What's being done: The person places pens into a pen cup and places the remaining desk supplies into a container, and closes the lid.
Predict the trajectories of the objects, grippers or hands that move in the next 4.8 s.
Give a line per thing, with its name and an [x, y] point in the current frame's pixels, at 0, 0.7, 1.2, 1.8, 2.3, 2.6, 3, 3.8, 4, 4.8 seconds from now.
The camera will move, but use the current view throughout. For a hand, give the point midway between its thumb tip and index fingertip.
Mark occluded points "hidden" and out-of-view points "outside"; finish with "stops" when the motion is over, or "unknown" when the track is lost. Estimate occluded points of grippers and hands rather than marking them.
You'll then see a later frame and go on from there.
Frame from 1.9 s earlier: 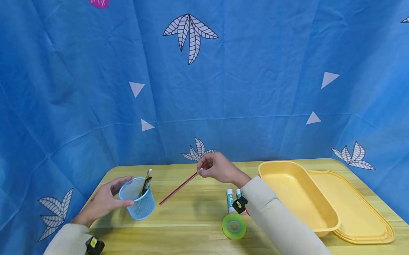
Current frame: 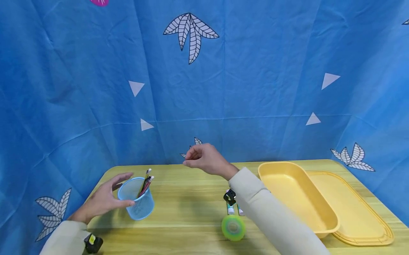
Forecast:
white and green glue stick: [231, 208] [231, 208] [231, 208] [231, 208] [231, 208] [231, 208] [234, 199] [233, 199] [236, 196] [264, 191]
left hand: [137, 185] [167, 158] [204, 166] [227, 181] [235, 192] [236, 194] [237, 196] [238, 198] [241, 194] [269, 188]
right hand: [186, 163] [230, 160] [258, 164] [295, 181] [316, 199] [320, 205] stops

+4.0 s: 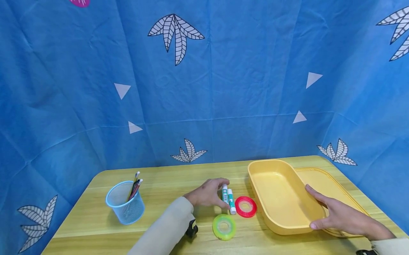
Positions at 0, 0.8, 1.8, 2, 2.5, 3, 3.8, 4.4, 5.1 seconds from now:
white and green glue stick: [225, 196] [252, 190] [265, 206] stops
white and green glue stick: [231, 202] [231, 202] [231, 202] [231, 202] [231, 202] [227, 201] [240, 188] [258, 187] [293, 197]
left hand: [232, 193] [258, 187] [259, 189] [252, 191] [239, 196] [234, 197] [245, 183] [262, 182] [268, 184]

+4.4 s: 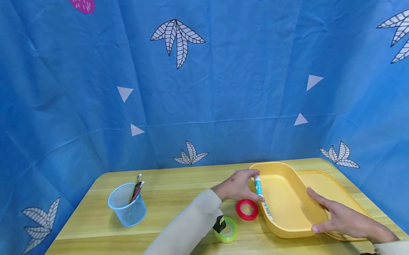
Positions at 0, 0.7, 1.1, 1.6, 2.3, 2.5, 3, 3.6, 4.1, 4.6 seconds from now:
white and green glue stick: [258, 186] [291, 195] stops
green tape roll: [226, 229] [226, 229] [226, 229] [226, 229] [226, 229] [226, 229] [225, 228] [234, 212] [244, 201] [257, 195]
left hand: [263, 184] [270, 187] [258, 190] [246, 200] [233, 219] [230, 222] [231, 225] [238, 209] [248, 198] [261, 192]

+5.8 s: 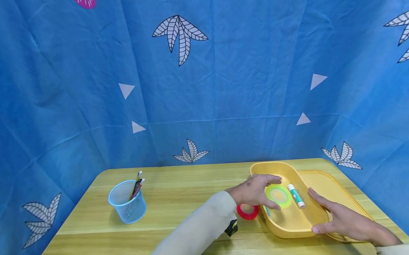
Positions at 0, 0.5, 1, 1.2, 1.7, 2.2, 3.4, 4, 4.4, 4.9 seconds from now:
green tape roll: [277, 196] [279, 204] stops
red tape roll: [247, 210] [247, 210] [247, 210] [247, 210] [247, 210] [247, 208] [250, 187] [266, 190] [274, 195] [276, 203]
left hand: [281, 192] [271, 191] [255, 194] [252, 197] [250, 204] [249, 205] [252, 185] [268, 187] [278, 190] [265, 190]

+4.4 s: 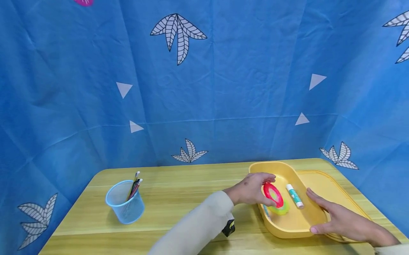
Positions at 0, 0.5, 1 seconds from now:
red tape roll: [273, 195] [274, 204] [274, 204]
left hand: [276, 190] [263, 190] [260, 191]
right hand: [308, 205] [308, 205] [318, 204]

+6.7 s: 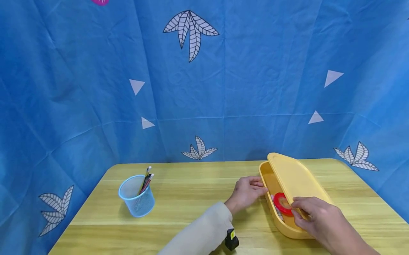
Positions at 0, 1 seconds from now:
yellow container lid: [299, 186] [299, 194]
right hand: [293, 211] [278, 220]

